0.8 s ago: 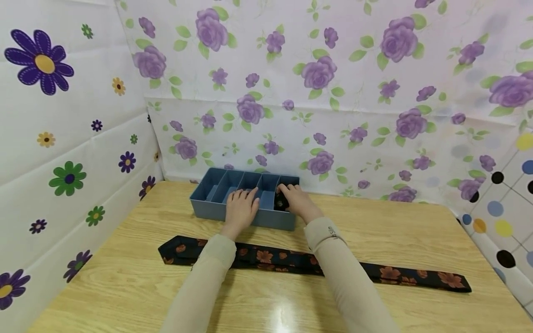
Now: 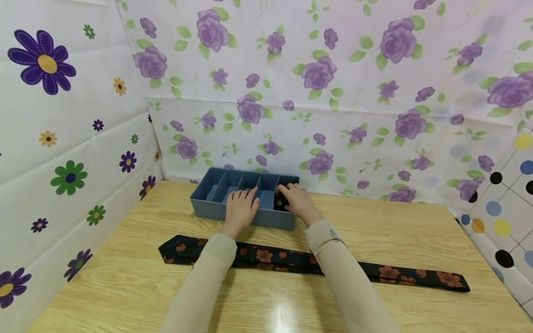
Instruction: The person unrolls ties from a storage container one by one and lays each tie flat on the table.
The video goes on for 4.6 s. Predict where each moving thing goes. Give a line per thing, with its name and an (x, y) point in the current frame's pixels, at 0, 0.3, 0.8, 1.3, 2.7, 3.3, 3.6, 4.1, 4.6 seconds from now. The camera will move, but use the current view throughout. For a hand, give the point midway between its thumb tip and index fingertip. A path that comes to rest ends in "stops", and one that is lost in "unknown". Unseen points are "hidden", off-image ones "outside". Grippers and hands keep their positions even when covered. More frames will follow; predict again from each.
right hand: (277, 199) (277, 198) (277, 199) (277, 197) (279, 195) (279, 193) (280, 192) stops

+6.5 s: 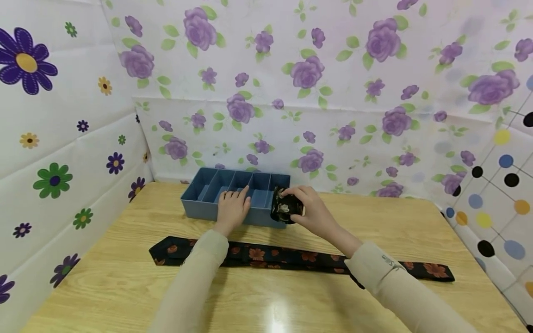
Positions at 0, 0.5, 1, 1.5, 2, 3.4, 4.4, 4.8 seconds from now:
black tie with pale floral pattern: (286, 206) (292, 223) (296, 241) (299, 257) (299, 277) (294, 287) (299, 290) (300, 291)
left hand: (247, 192) (247, 192) (251, 202) (275, 234) (288, 257) (277, 286) (286, 293) (289, 293)
right hand: (282, 203) (288, 220) (292, 237) (296, 253) (296, 269) (294, 281) (299, 286) (303, 288)

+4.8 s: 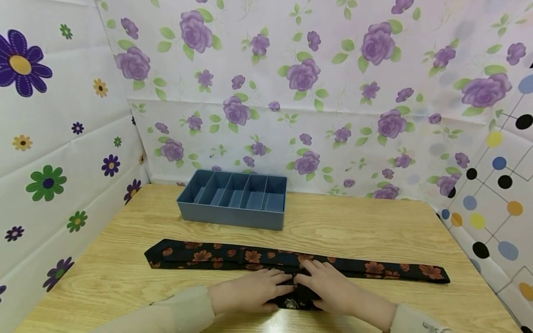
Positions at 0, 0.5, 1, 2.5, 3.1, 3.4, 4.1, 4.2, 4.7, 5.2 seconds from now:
left hand: (285, 296) (287, 296) (285, 297) (263, 298) (268, 292) (284, 299) (289, 300) unknown
right hand: (299, 290) (306, 292) (304, 294) (303, 294) (301, 292) (301, 292) (311, 295) (312, 295) (317, 295) (326, 297)

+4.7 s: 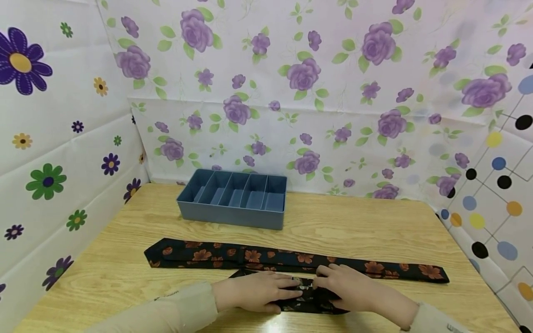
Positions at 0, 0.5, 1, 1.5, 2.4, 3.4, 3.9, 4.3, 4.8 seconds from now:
black tie with pale floral pattern: (304, 296) (306, 295) (306, 296) (297, 295) (286, 293) (294, 295) (307, 299) (314, 299) (316, 298)
right hand: (316, 294) (325, 296) (332, 295) (332, 294) (324, 296) (326, 298) stops

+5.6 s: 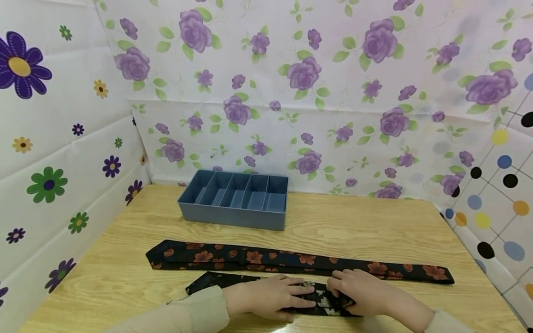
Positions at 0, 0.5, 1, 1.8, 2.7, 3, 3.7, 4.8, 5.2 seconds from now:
black tie with pale floral pattern: (319, 300) (318, 300) (310, 299) (305, 297) (299, 296) (294, 296) (287, 294) (300, 295) (312, 298)

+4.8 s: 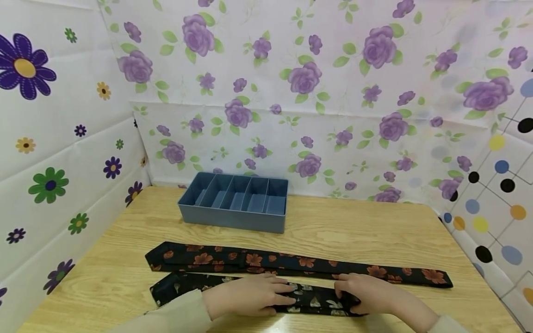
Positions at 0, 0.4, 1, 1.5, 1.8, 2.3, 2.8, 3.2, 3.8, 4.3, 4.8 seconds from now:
black tie with pale floral pattern: (300, 298) (312, 300) (327, 302) (327, 301) (327, 301) (327, 302) (327, 301) (320, 301) (314, 299) (309, 298) (308, 298)
left hand: (283, 305) (296, 309) (310, 311) (309, 313) (309, 313) (309, 313) (309, 312) (302, 310) (296, 308) (290, 307) unknown
right hand: (339, 303) (339, 303) (341, 304) (343, 304) (347, 305) (352, 305) (357, 306) stops

